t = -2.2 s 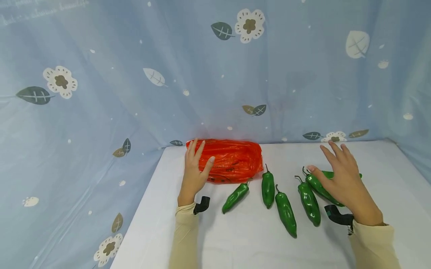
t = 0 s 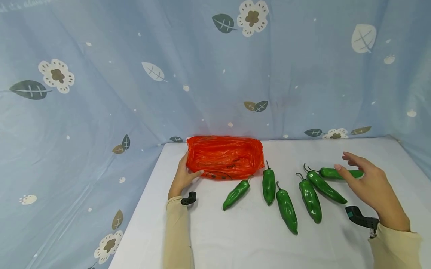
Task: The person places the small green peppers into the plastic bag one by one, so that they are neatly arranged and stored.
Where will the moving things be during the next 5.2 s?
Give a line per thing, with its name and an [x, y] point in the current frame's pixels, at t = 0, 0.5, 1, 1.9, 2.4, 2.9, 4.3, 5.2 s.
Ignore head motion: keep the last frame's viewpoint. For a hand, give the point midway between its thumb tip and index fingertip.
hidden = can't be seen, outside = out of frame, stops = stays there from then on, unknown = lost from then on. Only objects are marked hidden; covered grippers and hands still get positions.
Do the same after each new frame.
green pepper: [325, 187] [325, 187] [325, 187] [324, 188] [322, 189] [321, 189] [319, 184] [314, 178]
right hand: [341, 161] [333, 171] [330, 179] [329, 185] [327, 185] [324, 186] [325, 179] [318, 173]

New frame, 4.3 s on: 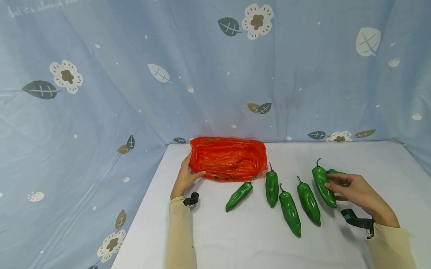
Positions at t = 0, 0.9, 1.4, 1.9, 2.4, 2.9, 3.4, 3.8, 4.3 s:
green pepper: [323, 186] [317, 179] [313, 175] [303, 169] [289, 160] [279, 156] [264, 150] [257, 148] [246, 147]
right hand: [328, 182] [322, 175] [318, 171] [306, 164] [292, 156] [281, 152] [267, 147] [259, 145] [247, 144]

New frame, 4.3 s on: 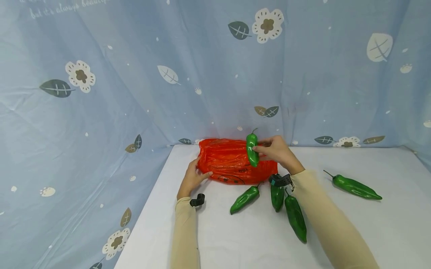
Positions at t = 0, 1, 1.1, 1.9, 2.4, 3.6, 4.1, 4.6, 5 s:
green pepper: [253, 149] [230, 150] [227, 150] [218, 154] [213, 157] [214, 161] stops
right hand: [254, 147] [230, 148] [228, 149] [218, 153] [214, 155] [214, 160] stops

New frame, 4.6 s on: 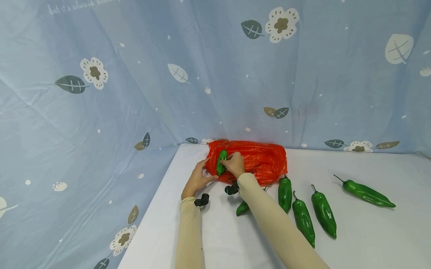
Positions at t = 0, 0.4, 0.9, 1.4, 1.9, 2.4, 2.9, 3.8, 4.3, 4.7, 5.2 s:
right hand: [222, 162] [223, 160] [226, 151] [236, 147] [261, 147] [296, 150] [335, 161] [341, 186] [335, 197] [333, 201] [331, 203]

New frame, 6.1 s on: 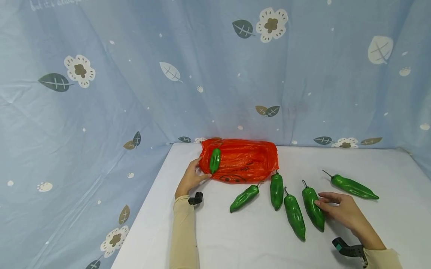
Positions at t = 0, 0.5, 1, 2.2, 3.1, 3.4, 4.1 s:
green pepper: [313, 208] [313, 209] [314, 208] [311, 198] [302, 185] [297, 181] [283, 170]
right hand: [319, 200] [319, 200] [320, 201] [318, 192] [308, 179] [304, 176] [289, 164]

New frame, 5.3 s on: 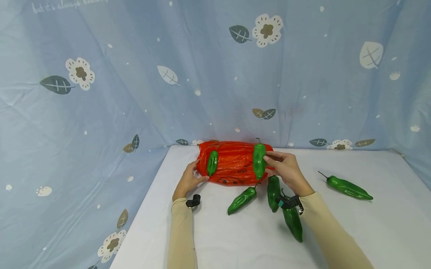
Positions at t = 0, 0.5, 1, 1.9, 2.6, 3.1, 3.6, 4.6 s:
green pepper: [259, 161] [252, 159] [246, 157] [237, 156] [232, 156] [229, 158] [226, 159] [223, 161]
right hand: [265, 156] [258, 154] [251, 153] [242, 151] [236, 152] [233, 154] [230, 155] [227, 158]

